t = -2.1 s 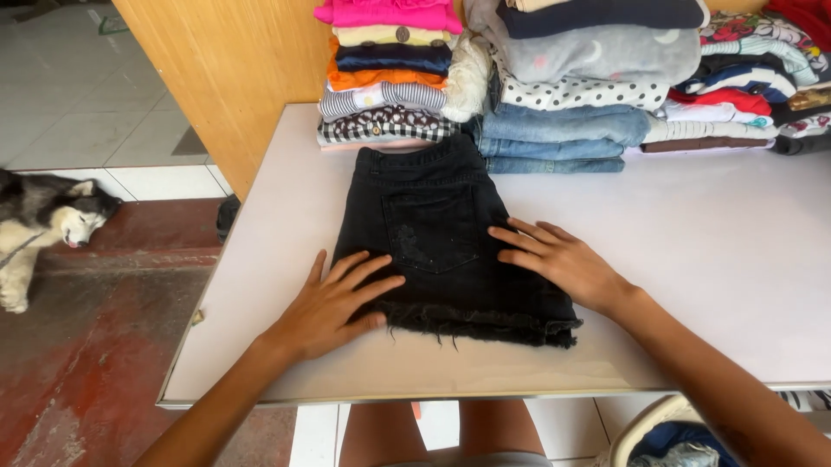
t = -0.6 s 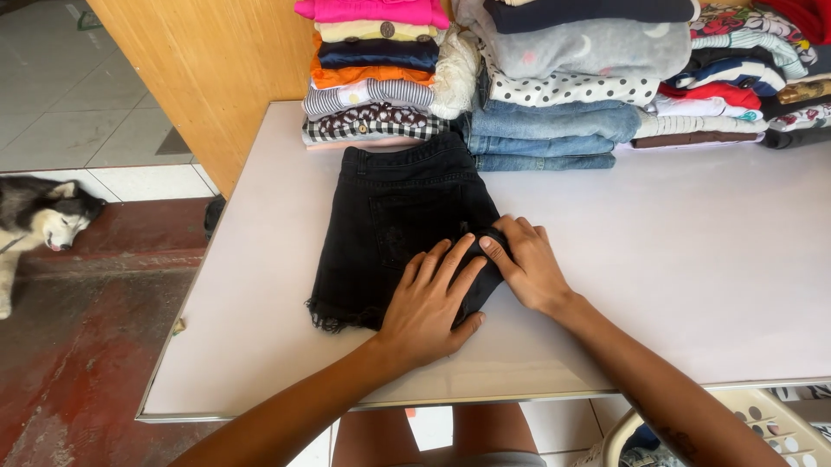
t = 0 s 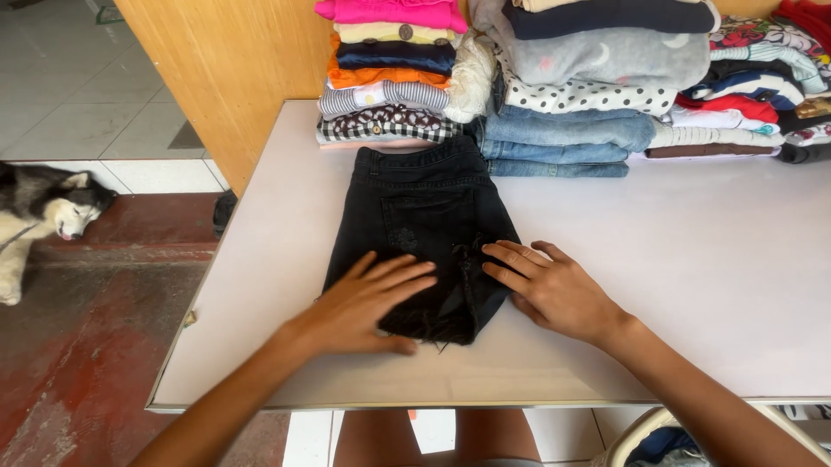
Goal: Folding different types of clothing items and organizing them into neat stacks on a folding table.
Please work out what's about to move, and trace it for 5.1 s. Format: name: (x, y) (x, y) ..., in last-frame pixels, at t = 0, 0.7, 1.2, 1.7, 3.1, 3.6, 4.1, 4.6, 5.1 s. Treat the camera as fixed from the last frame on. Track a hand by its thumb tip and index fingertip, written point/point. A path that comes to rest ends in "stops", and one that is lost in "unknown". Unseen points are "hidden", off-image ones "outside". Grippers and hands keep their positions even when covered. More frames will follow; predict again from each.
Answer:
black frayed denim shorts: (422, 240) (431, 217) (449, 200) (444, 195) (444, 203) (444, 218) (446, 227) (456, 245) (503, 259)
left hand: (427, 359)/(435, 279) (379, 273)/(374, 257) (387, 172)/(378, 189) (381, 164)/(376, 178) (452, 182)/(428, 158) (444, 187)/(423, 177) (446, 190)/(423, 188) (446, 215)/(410, 212) (491, 209)/(486, 223)
right hand: (520, 288)/(486, 268) (517, 214)/(505, 228) (508, 175)/(502, 178) (500, 167)/(495, 163) (449, 186)/(456, 169) (455, 197)/(457, 185) (450, 212)/(457, 191) (538, 206)/(564, 178) (585, 250)/(554, 268)

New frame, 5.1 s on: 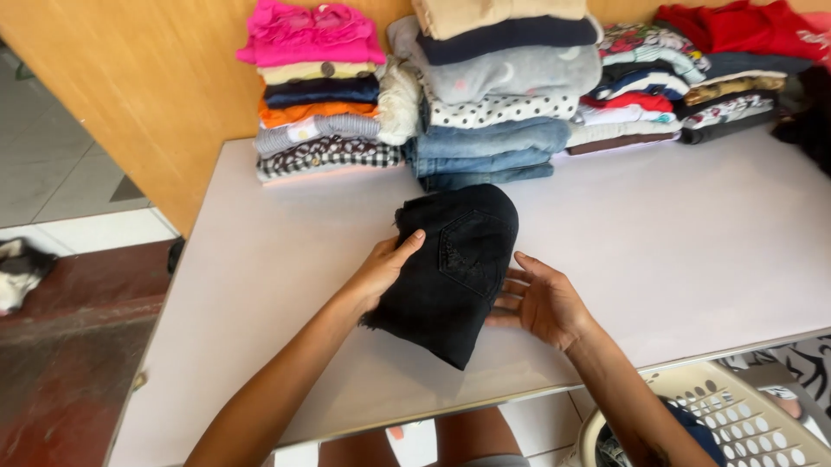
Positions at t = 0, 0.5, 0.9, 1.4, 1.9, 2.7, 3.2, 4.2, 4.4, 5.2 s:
black frayed denim shorts: (448, 272) (527, 263) (539, 250) (576, 164) outside outside outside (520, 3) stops
left hand: (428, 228)/(429, 240) (501, 187)/(480, 159) (525, 62)/outside outside outside outside outside (676, 349)/(686, 358) (789, 416)/(797, 418) outside
right hand: (516, 254)/(497, 273) (569, 259)/(544, 257) (584, 257)/(559, 251) (628, 181)/(599, 172) outside outside outside (738, 389)/(727, 379) outside outside

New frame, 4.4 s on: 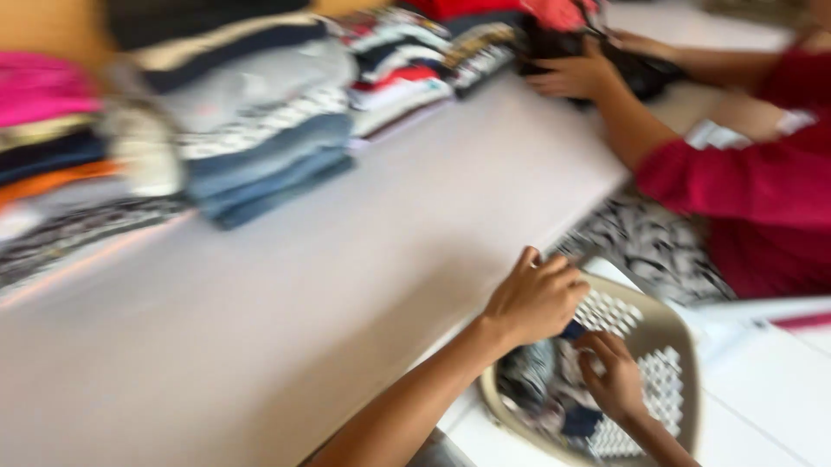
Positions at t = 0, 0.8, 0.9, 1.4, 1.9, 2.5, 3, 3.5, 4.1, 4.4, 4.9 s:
olive green shorts: hidden (569, 403) (569, 403) (569, 403) (568, 403) (605, 396) (610, 369) (601, 339) (456, 370) (271, 393) (276, 404)
left hand: (572, 296)/(579, 294) (552, 414)/(555, 420) (552, 414)/(553, 419) (550, 410)/(550, 413) (554, 413)/(555, 417) (608, 401)/(609, 359) (606, 344)/(596, 366) (603, 339)/(589, 318) (159, 394)/(202, 371) outside (154, 404)/(134, 373)
right hand: (585, 353)/(574, 347) (577, 435)/(580, 444) (575, 430)/(577, 436) (578, 416)/(579, 424) (573, 405)/(578, 400) (626, 400)/(619, 396) (644, 348)/(683, 350) (571, 404)/(570, 368) (571, 170)/(559, 162) (326, 178)/(323, 139) (256, 301)/(249, 265)

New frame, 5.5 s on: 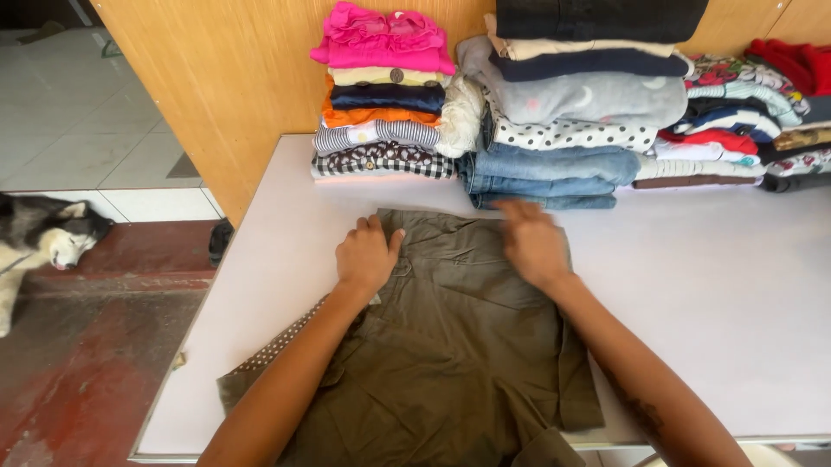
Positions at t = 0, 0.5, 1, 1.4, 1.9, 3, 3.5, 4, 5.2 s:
olive green shorts: (435, 350) (448, 343) (447, 339) (441, 335) (432, 351) (447, 374) outside (453, 435) (409, 334)
left hand: (402, 232)/(376, 233) (406, 218)/(382, 227) (382, 196)/(375, 193) (378, 200)/(371, 200) (365, 308)/(347, 313) outside/(324, 388) outside (194, 260)/(226, 223) (367, 239)/(361, 217)
right hand: (504, 229)/(495, 208) (545, 223)/(561, 216) (534, 221)/(555, 216) (521, 212)/(537, 200) (474, 290)/(475, 259) outside outside (732, 335)/(723, 290) (419, 251)/(429, 218)

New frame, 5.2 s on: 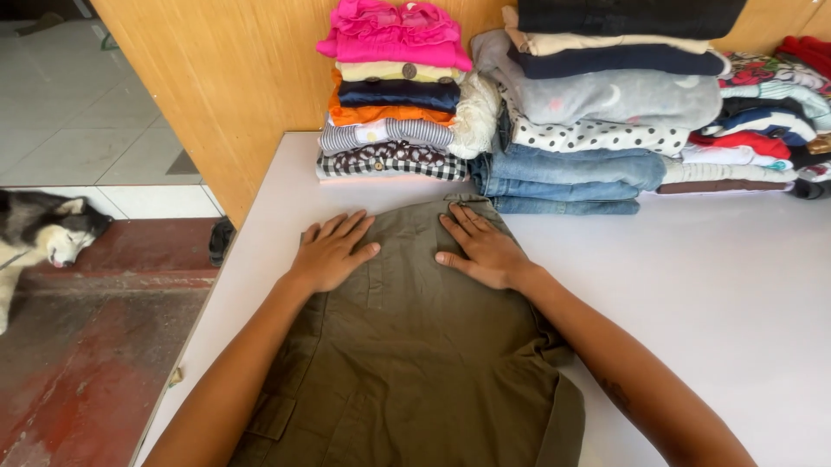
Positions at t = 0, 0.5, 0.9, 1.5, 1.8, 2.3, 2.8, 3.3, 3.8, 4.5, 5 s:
olive green shorts: (422, 344) (410, 331) (415, 337) (451, 307) (448, 309) (455, 335) (452, 354) (455, 342) (449, 334) (461, 335) (460, 331)
left hand: (379, 244)/(371, 219) (366, 213)/(365, 195) (413, 315)/(409, 277) (426, 269)/(423, 239) (449, 334)/(457, 312) (446, 419)/(438, 355) (501, 288)/(518, 279) (528, 258)/(557, 249) (549, 247)/(589, 269) (571, 254)/(587, 258) (564, 255)/(559, 252)
right hand: (435, 257)/(444, 221) (432, 223)/(434, 201) (482, 328)/(477, 277) (496, 335)/(491, 293) (465, 359)/(463, 307) (478, 415)/(471, 352) (531, 355)/(540, 304) (569, 353)/(566, 336) (569, 300)/(570, 295) (568, 310)/(578, 312) (571, 307)/(577, 287)

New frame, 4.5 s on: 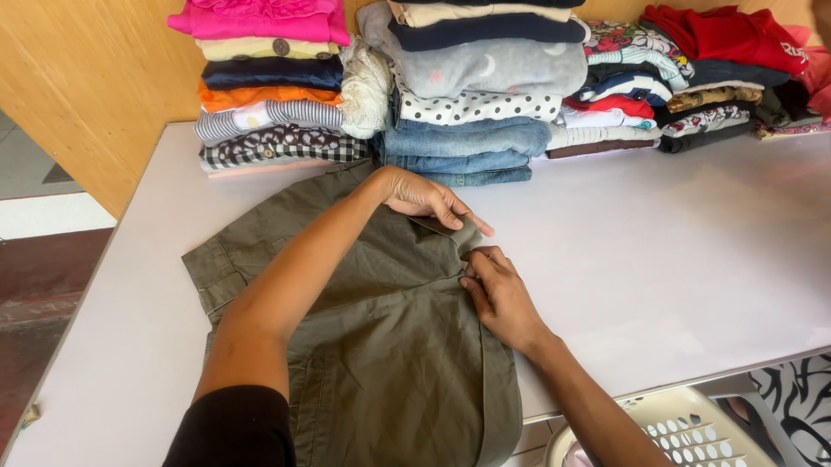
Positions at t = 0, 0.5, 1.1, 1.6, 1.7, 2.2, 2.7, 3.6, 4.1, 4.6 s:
olive green shorts: (370, 318) (371, 313) (381, 311) (379, 327) (379, 334) (349, 352) (351, 359) (364, 289) (361, 296) (350, 293)
left hand: (464, 226)/(482, 227) (463, 227)/(461, 224) (477, 218)/(459, 205) (422, 307)/(429, 266) (397, 330)/(389, 278) (273, 379)/(281, 331) outside (204, 267)/(208, 262) (199, 267)/(204, 267) (197, 261)/(197, 264)
right hand: (463, 280)/(471, 281) (465, 276)/(471, 256) (472, 264)/(484, 264) (502, 250)/(508, 236) (491, 265)/(489, 239) (444, 360)/(434, 309) outside (429, 185)/(433, 164) (417, 197)/(432, 188) (407, 193)/(427, 192)

